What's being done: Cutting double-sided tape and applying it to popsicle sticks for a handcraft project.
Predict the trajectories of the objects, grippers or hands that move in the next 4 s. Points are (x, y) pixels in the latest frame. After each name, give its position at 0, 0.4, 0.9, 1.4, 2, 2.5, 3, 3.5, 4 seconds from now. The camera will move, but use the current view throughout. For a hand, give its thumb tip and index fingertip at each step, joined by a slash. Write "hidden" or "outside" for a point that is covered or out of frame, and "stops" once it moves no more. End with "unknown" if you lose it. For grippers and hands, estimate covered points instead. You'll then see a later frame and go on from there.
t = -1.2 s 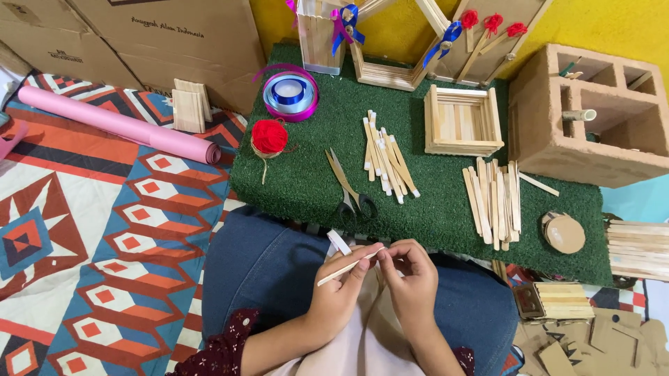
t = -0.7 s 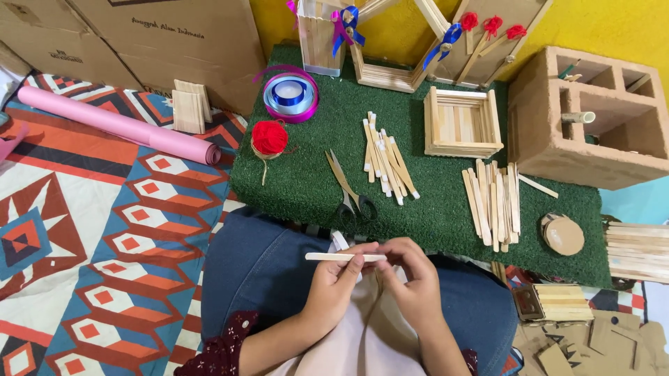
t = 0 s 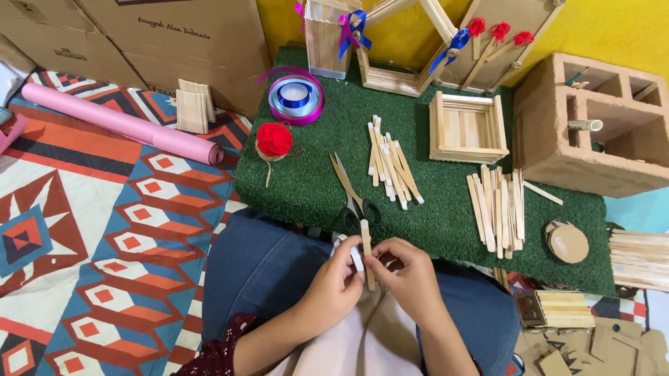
wooden popsicle stick with taped tip: (368, 254) (405, 181) stops
white double-sided tape roll: (349, 254) (346, 254) (345, 238) (334, 242) (325, 241) (320, 240) (343, 250) (345, 273) (346, 278)
black-handled scissors: (351, 196) (351, 196) (351, 196) (351, 196) (352, 190) (359, 216) (384, 265) (386, 274) (386, 279)
left hand: (361, 278)/(364, 242) (354, 273)/(359, 241) (353, 269)/(353, 223) (347, 273)/(351, 230) (325, 253)/(335, 235) (323, 241)/(328, 234) (346, 249)/(355, 233) (350, 269)/(364, 258) (355, 276)/(367, 265)
right hand: (369, 263)/(370, 259) (416, 184)/(428, 165) (363, 264)/(362, 246) (354, 266)/(356, 254) (357, 220)/(365, 204) (377, 248)/(379, 223) (395, 305)/(391, 264) (383, 316)/(392, 276) (390, 317)/(391, 280)

